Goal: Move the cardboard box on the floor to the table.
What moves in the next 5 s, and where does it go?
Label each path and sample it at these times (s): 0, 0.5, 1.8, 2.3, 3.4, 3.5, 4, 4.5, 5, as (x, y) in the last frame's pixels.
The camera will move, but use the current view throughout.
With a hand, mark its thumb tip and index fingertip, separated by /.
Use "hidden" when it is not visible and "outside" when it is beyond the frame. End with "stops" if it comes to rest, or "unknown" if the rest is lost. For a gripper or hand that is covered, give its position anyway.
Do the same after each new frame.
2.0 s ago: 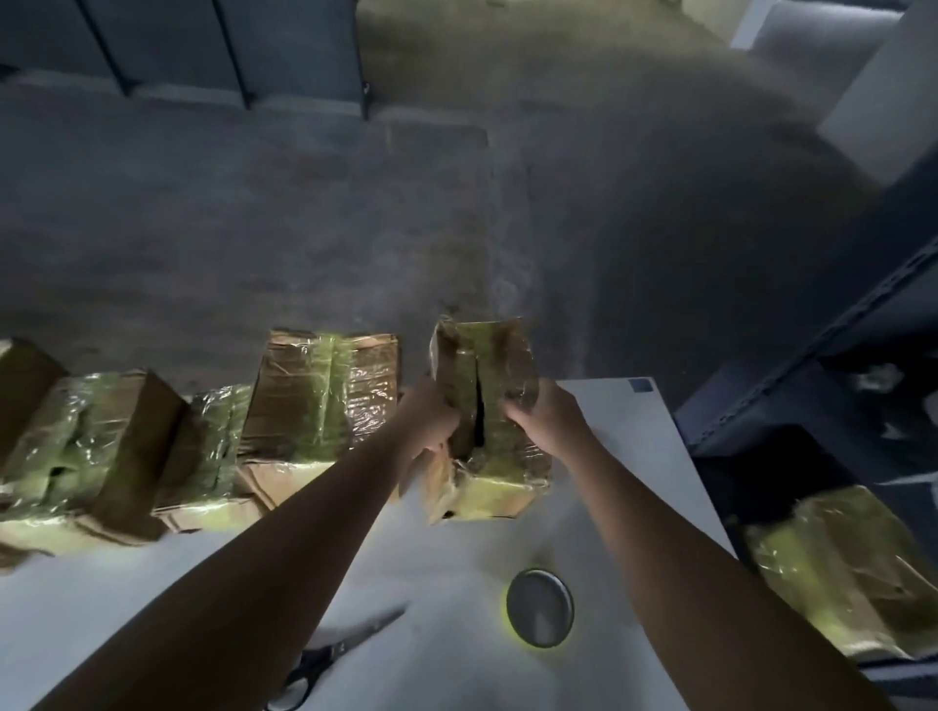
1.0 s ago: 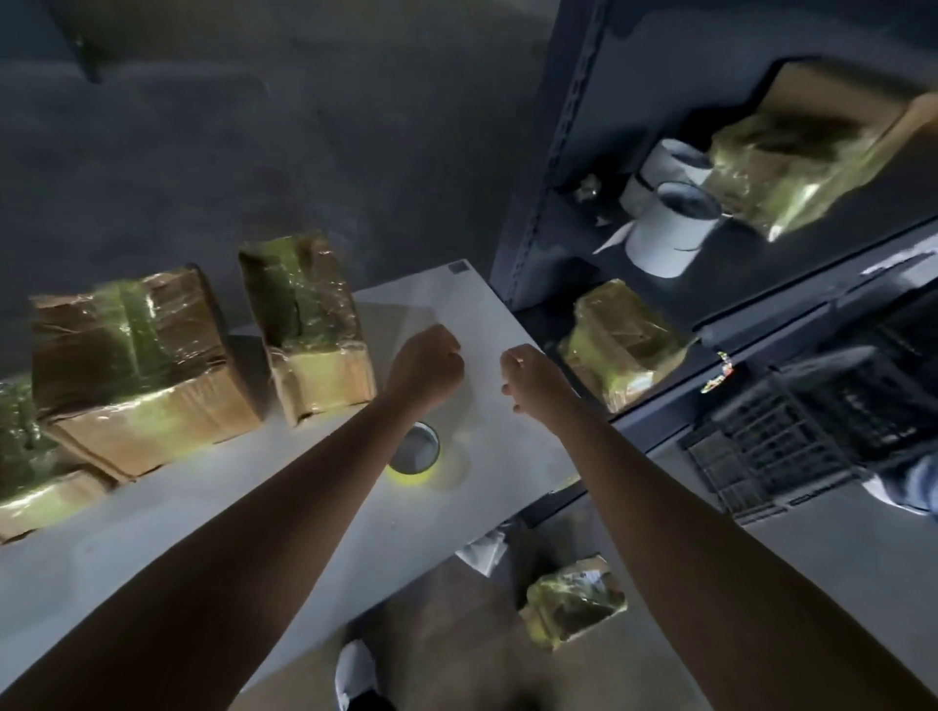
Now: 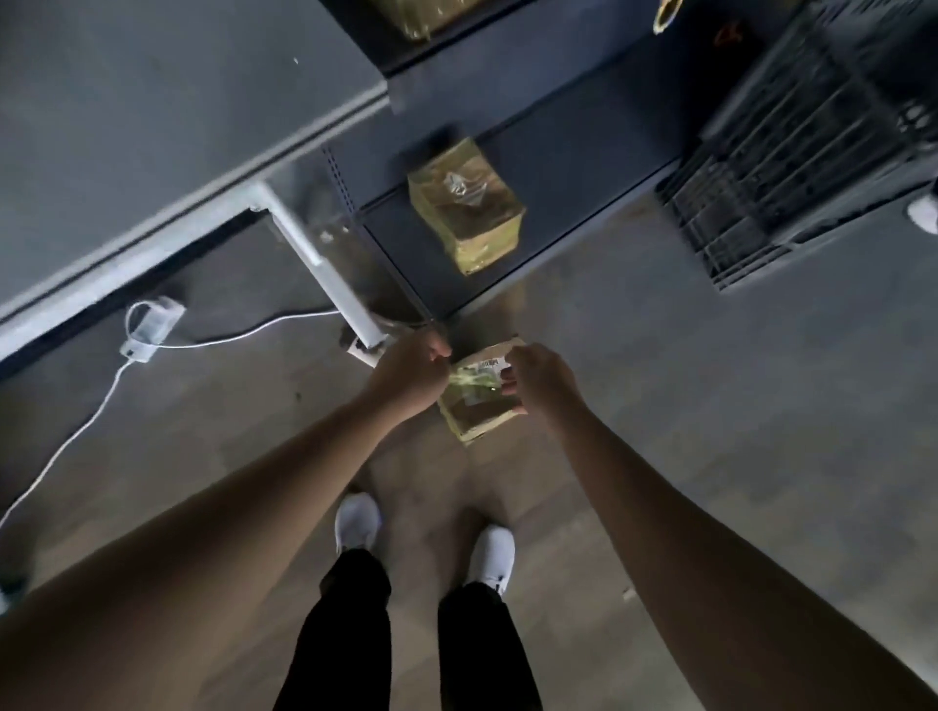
small taped cardboard box with white label: (482, 393) (493, 389) (466, 288) (128, 12) outside outside outside outside outside
left hand: (435, 356)/(449, 355) (455, 372)/(456, 350) (411, 292)/(414, 311) outside unknown
right hand: (511, 351)/(501, 367) (513, 391)/(512, 404) (504, 191)/(512, 237) unknown

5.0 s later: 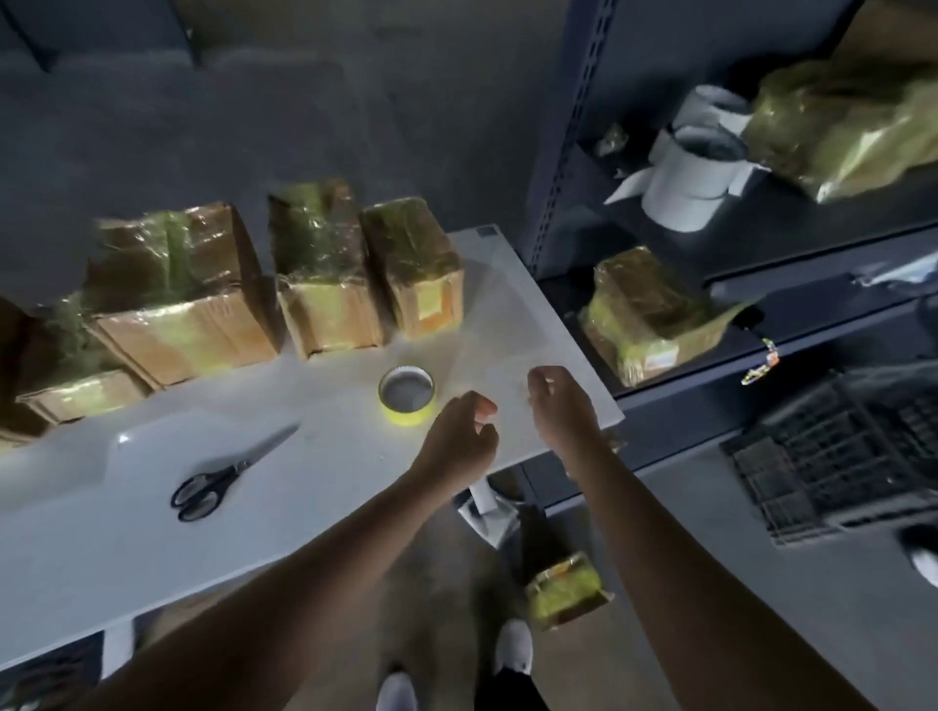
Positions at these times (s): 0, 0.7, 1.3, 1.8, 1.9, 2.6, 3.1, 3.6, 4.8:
small cardboard box with yellow tape stripe: (567, 589) (567, 589) (585, 602) (569, 605) (569, 601) (594, 598) (401, 517) (154, 468) (260, 405)
left hand: (478, 427)/(492, 410) (581, 573)/(587, 566) (564, 585)/(563, 562) (570, 598)/(537, 579) (578, 599)/(547, 582) (591, 597)/(575, 609) (379, 524)/(348, 538) (148, 448)/(99, 423) (169, 414)/(176, 413)
right hand: (533, 369)/(531, 373) (626, 558)/(615, 567) (596, 614)/(592, 625) (590, 618)/(590, 624) (598, 609)/(596, 612) (605, 586)/(615, 542) (408, 521)/(433, 430) (168, 432)/(202, 321) (281, 384)/(329, 365)

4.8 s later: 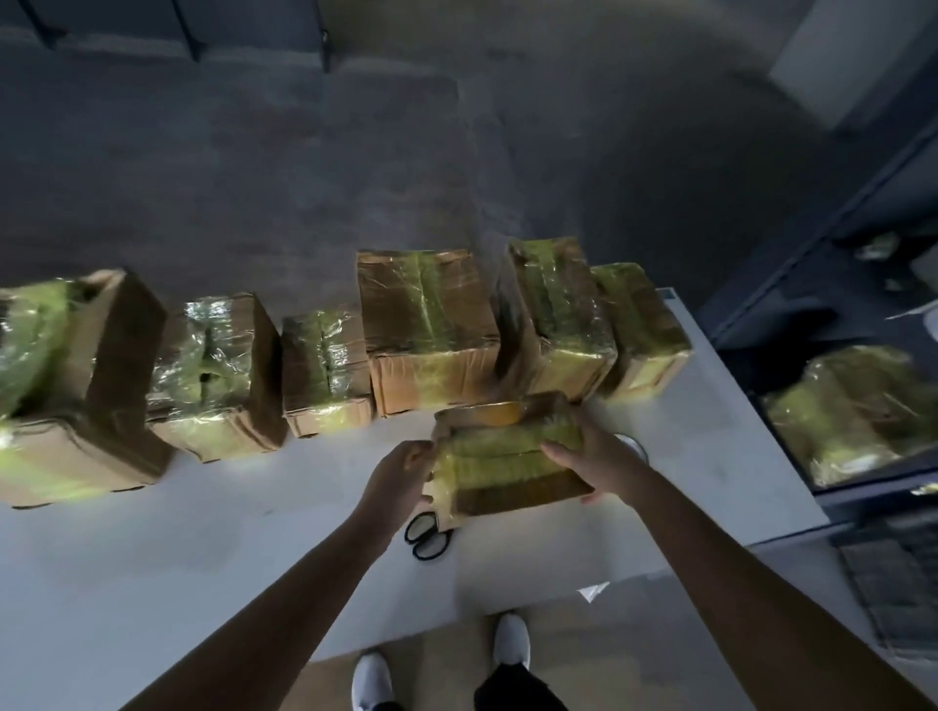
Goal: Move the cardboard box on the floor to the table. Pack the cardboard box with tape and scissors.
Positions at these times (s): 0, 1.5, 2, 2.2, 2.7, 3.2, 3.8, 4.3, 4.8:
small cardboard box with yellow tape stripe: (507, 457) (475, 463) (466, 464) (435, 462) (429, 469) (445, 469) (474, 473) stops
black-handled scissors: (428, 534) (360, 499) (354, 518) stops
roll of yellow packing tape: (632, 450) (632, 450) (632, 450) (607, 476) (596, 471) (563, 386) (491, 401) (451, 406) (423, 422)
left hand: (432, 454)/(436, 453) (359, 480)/(338, 472) (485, 430)/(484, 418) (536, 435)/(532, 427) (549, 437)/(547, 431) (531, 427)/(530, 429) (447, 406)/(459, 413) (412, 422)/(409, 419) (369, 415)/(369, 426)
right hand: (536, 442)/(558, 423) (494, 438)/(531, 443) (544, 421)/(552, 451) (589, 435)/(595, 452) (635, 448)/(636, 432) (604, 382)/(608, 365) (512, 409)/(512, 389) (450, 432)/(431, 391) (416, 453)/(406, 399)

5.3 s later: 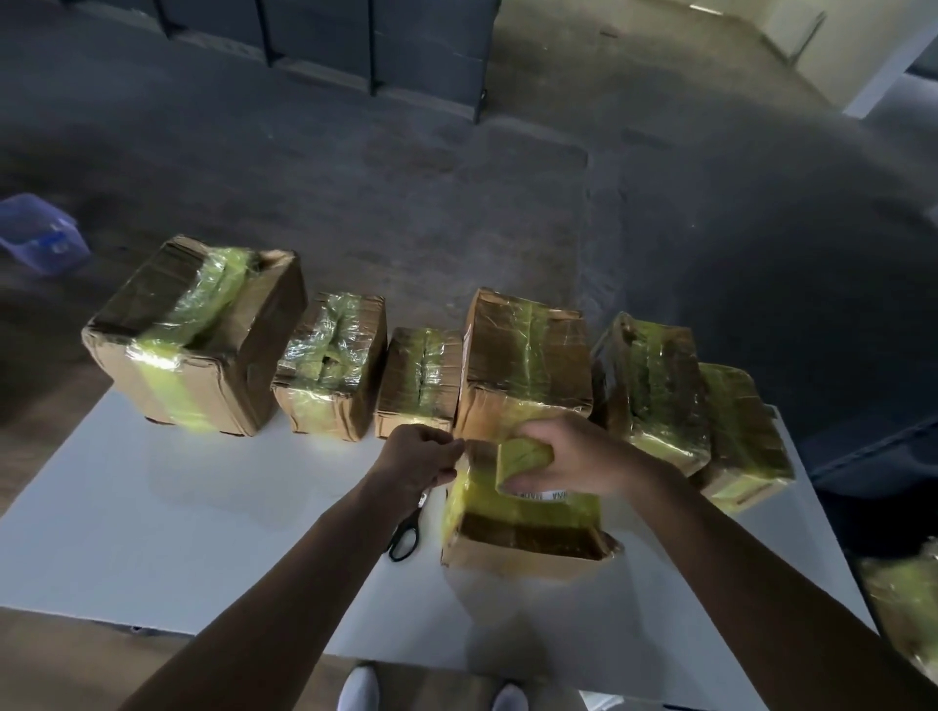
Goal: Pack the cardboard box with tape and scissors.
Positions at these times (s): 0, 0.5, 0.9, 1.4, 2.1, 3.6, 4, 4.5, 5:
small cardboard box with yellow tape stripe: (525, 520) (525, 520) (525, 520) (521, 525) (532, 524) (517, 512) (517, 510) (512, 508) (511, 490)
roll of yellow packing tape: (533, 469) (547, 484) (536, 491) (527, 496) (536, 493) (610, 496) (674, 517) (636, 525) (650, 492)
left hand: (461, 446)/(454, 449) (448, 461)/(444, 478) (445, 467)/(440, 489) (444, 478)/(443, 501) (480, 467)/(454, 470) (547, 568)/(535, 475) (543, 580)/(532, 488) (574, 567)/(612, 493) (562, 539)/(580, 454)
right hand: (502, 488)/(501, 449) (502, 471)/(530, 477) (491, 474)/(528, 479) (487, 475)/(517, 483) (523, 468)/(524, 472) (564, 464)/(593, 483) (619, 496)/(654, 514) (602, 515)/(619, 520) (623, 472)/(626, 485)

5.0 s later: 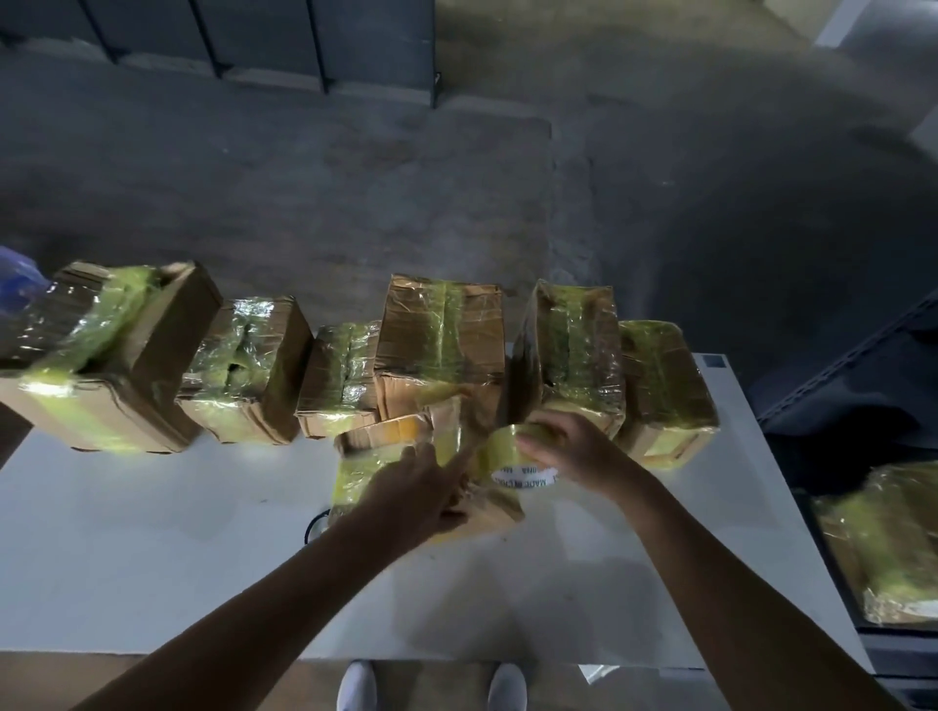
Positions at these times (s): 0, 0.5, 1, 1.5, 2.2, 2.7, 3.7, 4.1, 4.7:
small cardboard box with yellow tape stripe: (425, 472) (421, 465) (418, 460) (407, 461) (401, 460) (380, 453) (397, 467) (393, 472) (438, 468)
roll of yellow packing tape: (520, 457) (518, 448) (481, 432) (460, 426) (497, 446) (474, 443) (479, 461) (471, 462) (513, 454)
left hand: (465, 514)/(475, 427) (426, 528)/(419, 435) (427, 505)/(430, 414) (396, 480)/(396, 398) (382, 494)/(375, 410) (417, 477)/(424, 400) (404, 504)/(390, 408) (384, 493)/(419, 427) (395, 515)/(397, 443)
right hand: (511, 440)/(519, 453) (474, 420)/(517, 431) (441, 410)/(477, 422) (441, 407)/(461, 419) (451, 426)/(479, 419) (435, 419)/(470, 431) (439, 442)/(466, 449) (447, 433)/(478, 451) (476, 435)/(512, 443)

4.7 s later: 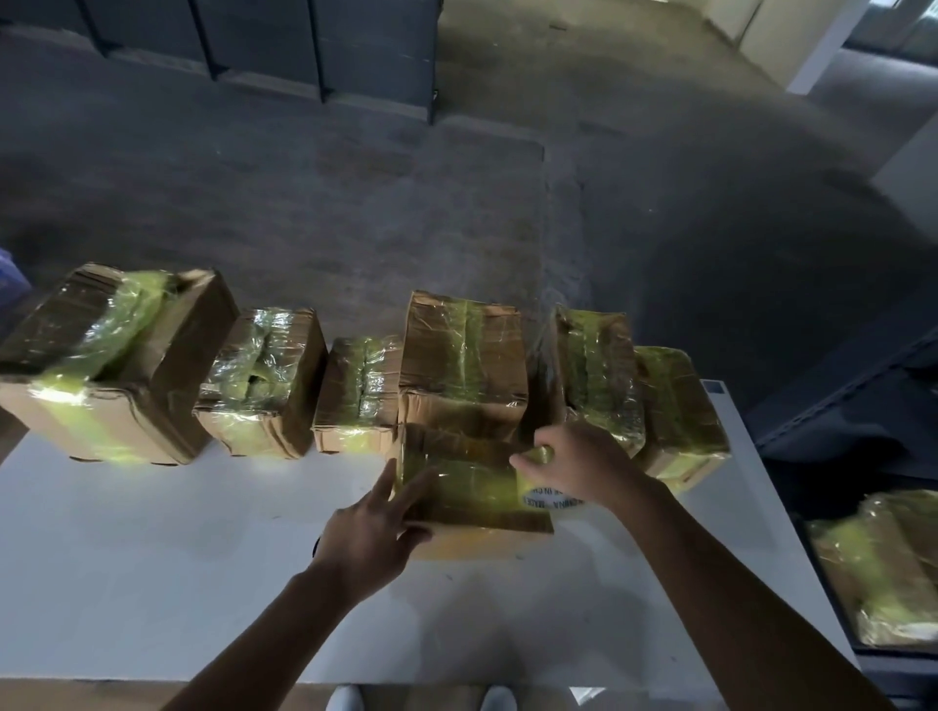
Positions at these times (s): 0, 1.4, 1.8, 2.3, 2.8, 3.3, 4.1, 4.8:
small cardboard box with yellow tape stripe: (472, 491) (441, 501) (442, 497) (433, 491) (431, 497) (461, 483) (449, 484) (427, 483)
roll of yellow packing tape: (550, 479) (553, 504) (554, 501) (527, 444) (542, 464) (543, 456) (557, 454) (516, 486)
left hand: (429, 538)/(431, 465) (481, 521)/(500, 461) (504, 519)/(538, 459) (471, 505)/(473, 438) (456, 533)/(461, 455) (446, 530)/(438, 460) (407, 544)/(422, 454) (445, 493)/(471, 424)
right hand: (512, 460)/(550, 469) (522, 482)/(556, 493) (534, 482)/(546, 490) (524, 412)/(530, 432) (518, 432)/(536, 453) (495, 434)/(521, 438) (523, 431)/(555, 447) (483, 459)/(495, 471)

